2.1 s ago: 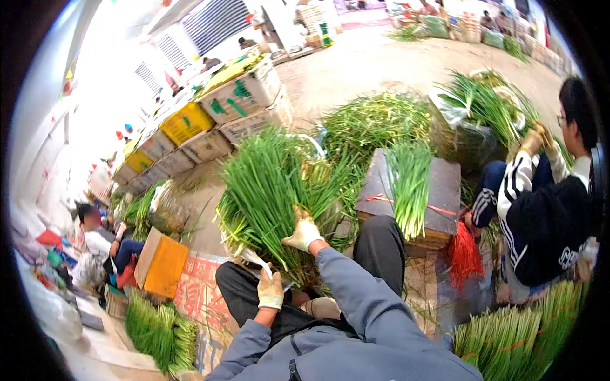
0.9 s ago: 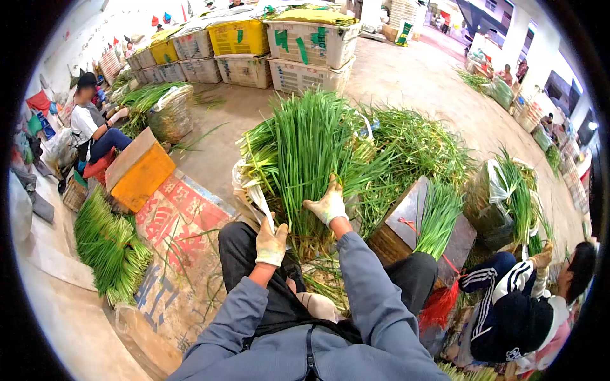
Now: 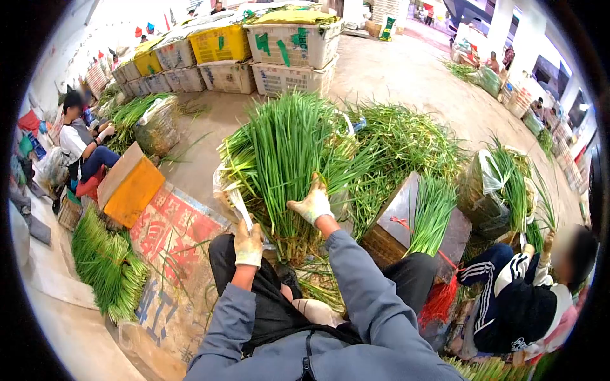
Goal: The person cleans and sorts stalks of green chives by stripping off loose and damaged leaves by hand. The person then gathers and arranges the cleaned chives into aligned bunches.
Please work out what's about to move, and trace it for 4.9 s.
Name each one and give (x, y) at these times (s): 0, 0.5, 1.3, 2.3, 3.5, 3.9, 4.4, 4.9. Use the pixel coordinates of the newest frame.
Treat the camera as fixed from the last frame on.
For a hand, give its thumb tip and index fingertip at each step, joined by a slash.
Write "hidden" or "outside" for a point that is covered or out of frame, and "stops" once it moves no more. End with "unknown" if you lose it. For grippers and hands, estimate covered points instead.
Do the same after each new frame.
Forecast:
large bundle of green chives: (291, 160) (290, 160) (287, 160) (285, 154) (299, 152) (299, 153) (292, 152) (288, 143)
large translucent plastic bag: (230, 192) (227, 191) (229, 192) (220, 185) stops
left hand: (256, 224)/(253, 218) (253, 221)/(249, 215) (252, 220)/(253, 218) (257, 176)/(238, 163) (262, 154)/(250, 144) (264, 152)/(249, 142) (258, 151)/(240, 147) (256, 153)/(240, 151)
right hand: (289, 203)/(319, 173) (289, 203)/(319, 172) (288, 203)/(318, 174) (288, 198)/(326, 174) (298, 183)/(330, 186) (311, 182)/(341, 183) (313, 184)/(335, 193) (293, 165)/(324, 178)

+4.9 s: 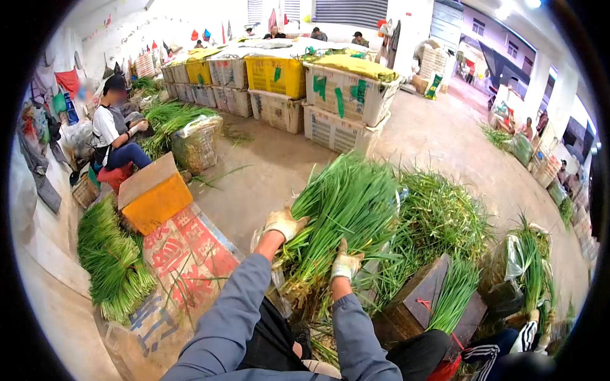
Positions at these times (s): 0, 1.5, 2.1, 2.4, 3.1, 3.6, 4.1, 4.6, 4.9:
large bundle of green chives: (341, 217) (344, 232) (344, 234) (342, 236) (335, 235) (338, 235) (334, 230) (340, 223) (347, 236)
left hand: (307, 220)/(288, 212) (311, 265)/(301, 252) (321, 281)/(298, 260) (321, 280)/(298, 259) (307, 285)/(292, 265) (306, 298)/(301, 290) (278, 189)/(256, 173) (279, 199)/(279, 197) (296, 214)/(295, 216)
right hand: (341, 240)/(366, 256) (344, 295)/(342, 299) (318, 291)/(313, 298) (334, 332)/(335, 335) (331, 311)/(336, 307) (318, 288)/(316, 290) (362, 288)/(368, 291) (347, 270)/(364, 271) (357, 281)/(354, 279)

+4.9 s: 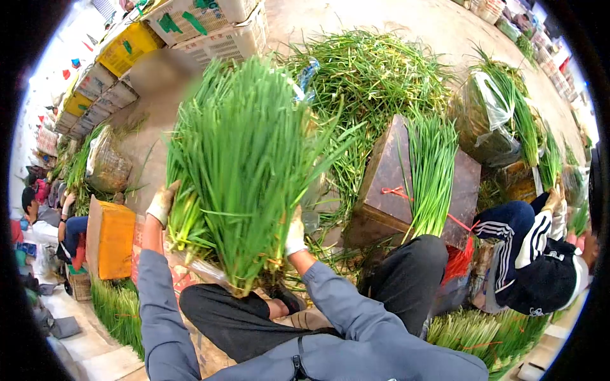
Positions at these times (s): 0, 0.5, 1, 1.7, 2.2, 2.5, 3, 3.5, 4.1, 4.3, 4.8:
large bundle of green chives: (243, 167) (283, 201) (332, 223) (296, 200) (272, 189) (290, 201) (289, 197) (263, 190) (230, 183) (213, 176) (235, 164)
large translucent plastic bag: (205, 269) (236, 304) (225, 255) (231, 298) (220, 288) (307, 101) (317, 91) (272, 107) (157, 224) (210, 283) (213, 265)
left hand: (176, 182)/(182, 181) (231, 239)/(220, 227) (279, 286)/(248, 270) (235, 241)/(224, 226) (211, 224)/(199, 213) (225, 246)/(209, 232) (220, 229)/(214, 217) (199, 213)/(193, 200) (194, 207)/(186, 199) (182, 193)/(174, 194) (189, 192)/(174, 186)
right hand: (289, 208)/(290, 202) (335, 226)/(319, 222) (348, 244)/(333, 240) (317, 235)/(304, 232) (304, 227)/(301, 224) (307, 236)/(305, 231) (295, 248)/(300, 238) (277, 222)/(288, 214) (255, 204)/(278, 187) (257, 191)/(287, 172) (251, 225)/(293, 198)

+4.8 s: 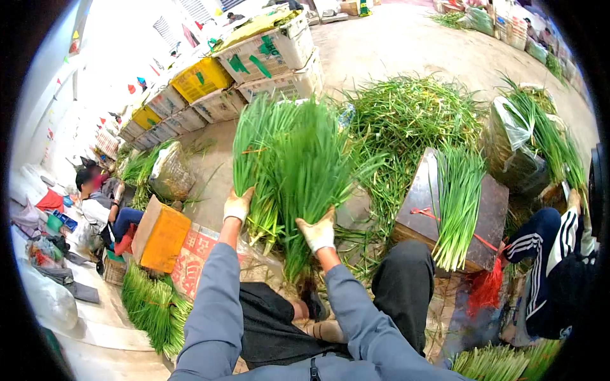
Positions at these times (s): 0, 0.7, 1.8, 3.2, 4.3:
large bundle of green chives: (291, 171) (317, 177) (321, 184) (321, 195) (322, 192)
large translucent plastic bag: (257, 252) (257, 252) (257, 252) (257, 252) (234, 211)
left hand: (252, 190)/(239, 185) (267, 168)/(246, 163) (278, 176)/(256, 166) (297, 185)/(262, 172) (260, 234)/(258, 229)
right hand: (297, 222)/(334, 207) (344, 222)/(344, 221) (355, 227)/(341, 231) (351, 258)/(356, 256) (357, 299)/(361, 292)

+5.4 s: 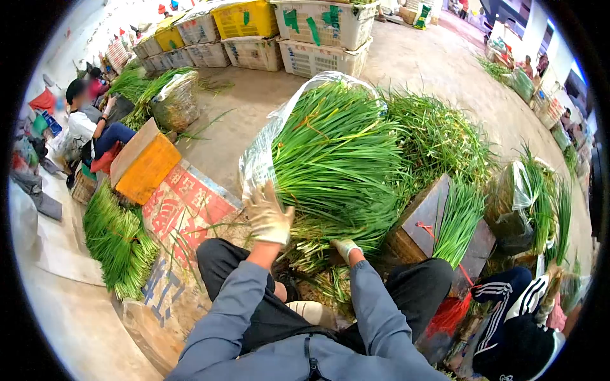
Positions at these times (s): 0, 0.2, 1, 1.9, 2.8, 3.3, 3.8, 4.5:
large translucent plastic bag: (257, 162) (258, 167) (243, 179) (247, 192) stops
small bunch of green chives: hidden hidden hidden (351, 226) (216, 246) (197, 254) (196, 262) (191, 267)
left hand: (285, 206)/(268, 183) (261, 206)/(244, 182) (228, 205)/(217, 193) (298, 253)/(297, 245) (211, 230)/(213, 222) (186, 238)/(188, 234) (178, 248)/(183, 247) (189, 251)/(197, 258)
right hand: (329, 240)/(333, 245) (321, 244)/(331, 250) (285, 196)/(280, 177) (326, 251)/(325, 255) (292, 272)/(289, 269) (265, 273)/(268, 261) (281, 278)/(284, 270) (239, 281)/(236, 271)

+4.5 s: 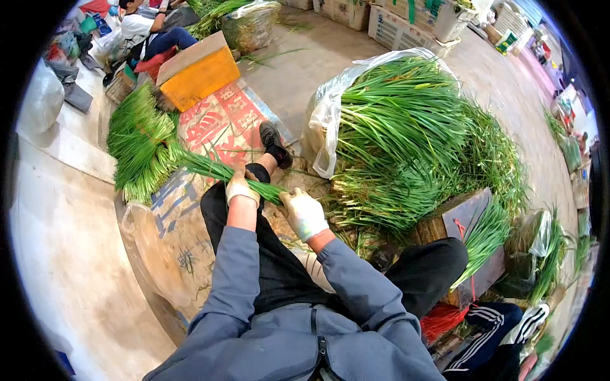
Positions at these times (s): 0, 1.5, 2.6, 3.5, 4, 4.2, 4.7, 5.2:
small bunch of green chives: (234, 177) (219, 175) (232, 172) (228, 179) (252, 155) (294, 165) (285, 151) (533, 230)
left hand: (235, 161)/(241, 171) (189, 159)/(199, 159) (217, 156)/(222, 152) (204, 159)/(212, 148) (212, 150)/(222, 143) (186, 152)/(176, 153) (277, 203)/(275, 192) (319, 255)/(324, 234)
right hand: (284, 208)/(286, 196) (317, 243)/(321, 238) (282, 196)/(283, 183) (302, 211)/(303, 210) (285, 213)/(291, 191) (303, 210)/(311, 190) (313, 205)/(315, 189) (496, 268)/(515, 264)

